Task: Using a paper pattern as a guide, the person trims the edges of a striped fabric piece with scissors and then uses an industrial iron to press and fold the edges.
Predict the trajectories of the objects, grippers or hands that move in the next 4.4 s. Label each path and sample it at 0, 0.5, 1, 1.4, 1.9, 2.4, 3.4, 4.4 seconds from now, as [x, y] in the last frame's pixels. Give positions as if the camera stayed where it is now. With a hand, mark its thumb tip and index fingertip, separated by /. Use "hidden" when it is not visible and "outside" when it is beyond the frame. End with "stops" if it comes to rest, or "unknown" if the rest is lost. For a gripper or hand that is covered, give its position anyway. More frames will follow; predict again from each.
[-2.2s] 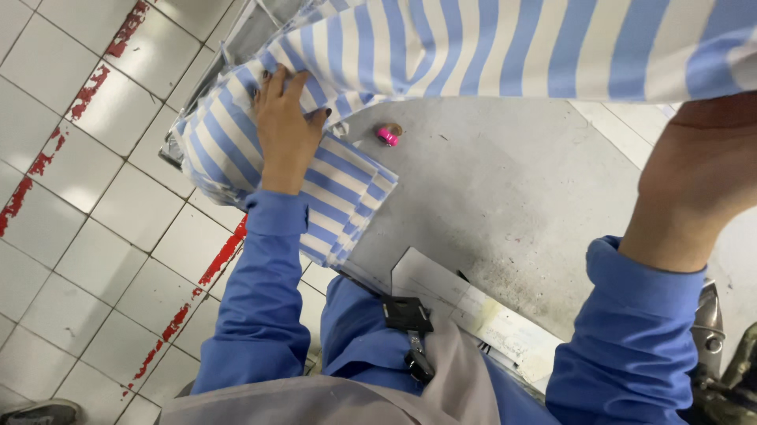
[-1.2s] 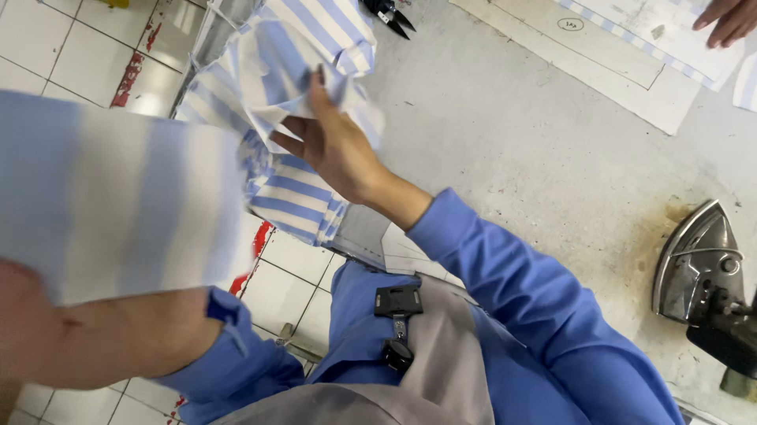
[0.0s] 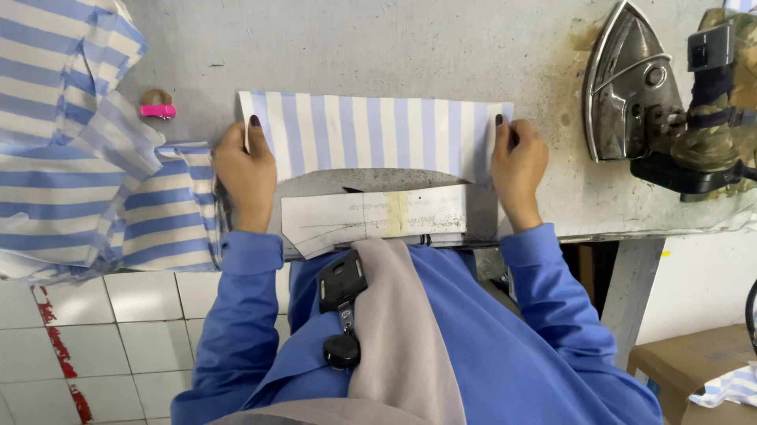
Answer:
blue and white striped fabric piece: [378, 133] [403, 120] [391, 119] stops
left hand: [253, 124]/[255, 126] [279, 110]/[275, 99] [274, 113]/[265, 102] [272, 114]/[265, 105] [278, 117]/[272, 105] [275, 117]/[266, 109] [297, 125]/[290, 105] [300, 138]/[269, 111]
right hand: [503, 121]/[505, 131] [530, 118]/[538, 107] [479, 131]/[500, 95] [475, 133]/[500, 97] [440, 135]/[457, 97] [494, 143]/[511, 109] [506, 143]/[496, 109] [487, 172]/[495, 143]

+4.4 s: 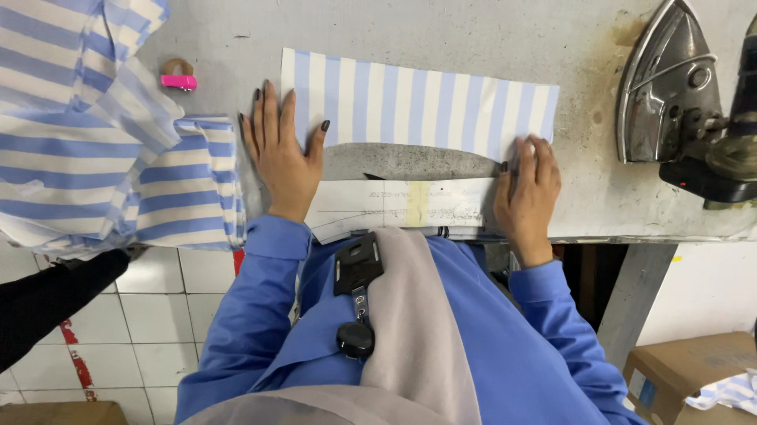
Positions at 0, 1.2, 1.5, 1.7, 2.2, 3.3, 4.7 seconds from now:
blue and white striped fabric piece: [418, 107] [418, 100] [410, 99] [412, 98] [411, 99] [412, 100] [408, 88]
left hand: [323, 122]/[292, 91] [286, 90]/[284, 86] [289, 77]/[276, 70] [287, 80]/[277, 71] [278, 79]/[273, 73] [310, 125]/[305, 81] [274, 138]/[268, 109]
right hand: [511, 168]/[523, 139] [512, 123]/[549, 95] [513, 126]/[531, 96] [529, 118]/[531, 87] [495, 116]/[518, 77] [535, 139]/[556, 111] [514, 126]/[544, 91]

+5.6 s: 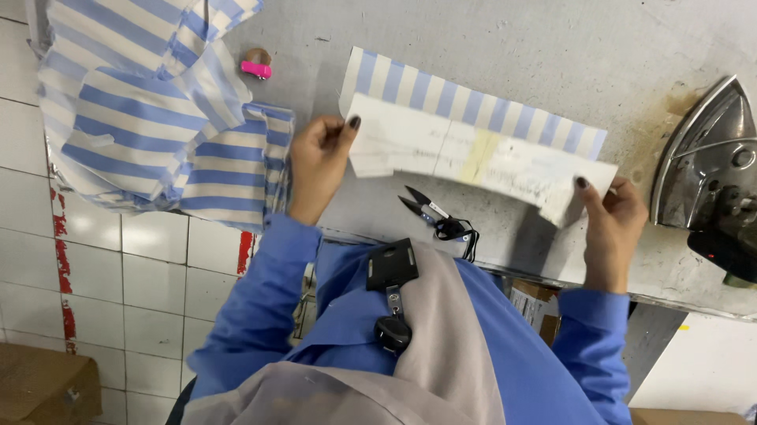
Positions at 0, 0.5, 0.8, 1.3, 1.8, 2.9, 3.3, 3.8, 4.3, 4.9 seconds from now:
white paper pattern with yellow tape: [475, 156] [471, 124] stops
left hand: [355, 128]/[351, 136] [360, 93]/[352, 103] [361, 92]/[354, 105] [364, 92]/[355, 108] [367, 87]/[354, 103] [375, 90]/[361, 107] [373, 89]/[361, 108] [374, 89]/[359, 108] [372, 91]/[361, 106] [358, 101]/[357, 103]
right hand: [578, 184]/[588, 181] [579, 157]/[584, 170] [579, 154]/[585, 163] [580, 155]/[585, 163] [590, 157]/[590, 156] [593, 173]/[598, 170] [593, 176]/[596, 173] [594, 175]/[597, 171] [586, 175]/[603, 158] [581, 169]/[593, 151]

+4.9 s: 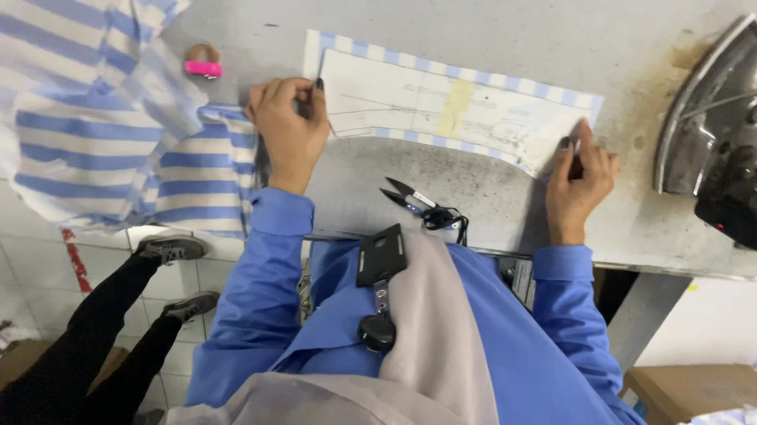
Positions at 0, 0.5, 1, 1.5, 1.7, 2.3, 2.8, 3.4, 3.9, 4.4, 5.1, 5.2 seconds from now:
left hand: [317, 91]/[316, 93] [315, 97]/[313, 103] [316, 93]/[314, 101] [318, 89]/[314, 101] [315, 92]/[315, 100] [314, 90]/[312, 96] [317, 90]/[313, 92] [316, 88]/[311, 91] [316, 91]/[310, 94] [306, 89]/[303, 90] [305, 84]/[300, 92] [305, 89]/[298, 102]
right hand: [570, 143]/[583, 121] [570, 142]/[583, 122] [571, 143]/[583, 123] [571, 141]/[585, 121] [573, 143]/[587, 121] [569, 143]/[588, 123] [569, 144]/[587, 126] [569, 143]/[587, 125] [498, 187]/[502, 164] [417, 223]/[424, 184] stops

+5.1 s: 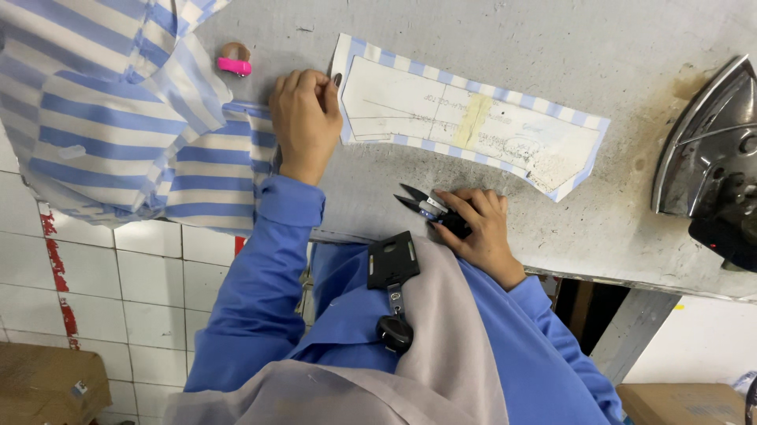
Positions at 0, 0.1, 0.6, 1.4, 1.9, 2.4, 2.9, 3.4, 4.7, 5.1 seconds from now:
black thread snips with cord: [431, 208] [431, 208] [431, 209] [539, 200] [554, 212] [534, 207] [533, 208] [533, 208] [478, 229] [478, 229]
industrial steam iron: [712, 163] [712, 163] [712, 163] [712, 163] [712, 163] [712, 163] [712, 163] [712, 163] [737, 167] [655, 149]
left hand: [332, 86]/[328, 93] [333, 91]/[325, 102] [332, 91]/[326, 101] [336, 82]/[330, 81] [379, 150]/[377, 122] [380, 151]/[380, 127] [381, 150]/[383, 128] [380, 150]/[381, 127] [349, 114]/[343, 103] [348, 113]/[342, 102]
right hand: [434, 222]/[438, 193] [433, 222]/[437, 193] [431, 223]/[437, 192] [548, 203]/[546, 192] [547, 213]/[569, 187] [542, 207]/[558, 169] [540, 210]/[559, 170] [539, 210]/[558, 170] outside [667, 167]/[678, 154]

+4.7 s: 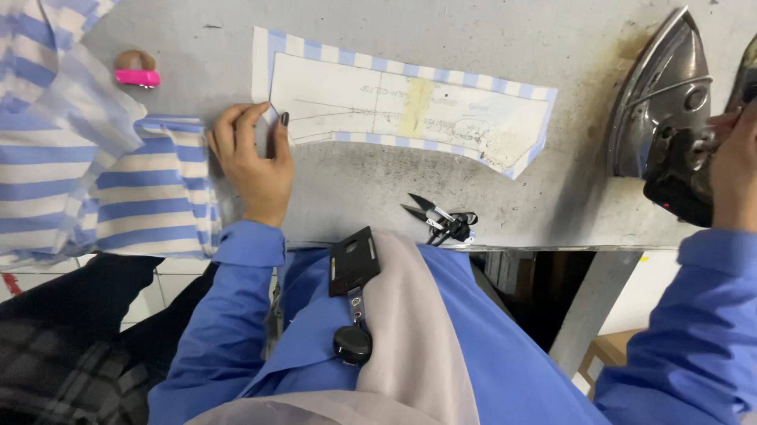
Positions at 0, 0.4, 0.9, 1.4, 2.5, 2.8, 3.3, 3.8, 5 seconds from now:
black thread snips with cord: [436, 220] [436, 220] [436, 220] [436, 220] [513, 195] [603, 198] [544, 197] [553, 195] [543, 167]
industrial steam iron: [684, 124] [598, 123] [467, 94] [634, 123] [686, 123] stops
left hand: [276, 117]/[267, 107] [275, 117]/[264, 107] [271, 121]/[261, 115] [277, 118]/[271, 113] [280, 119]/[273, 115] [255, 123]/[253, 104] [259, 97]/[254, 96] [263, 96]/[259, 100] [271, 104]/[272, 120]
right hand: [750, 107]/[706, 132] [612, 138]/[623, 121] [417, 120]/[445, 82] [648, 96]/[676, 116] [508, 195]/[517, 184] [591, 195]/[592, 177] [541, 183]/[540, 178] [547, 187]/[544, 176] [529, 156]/[534, 174]

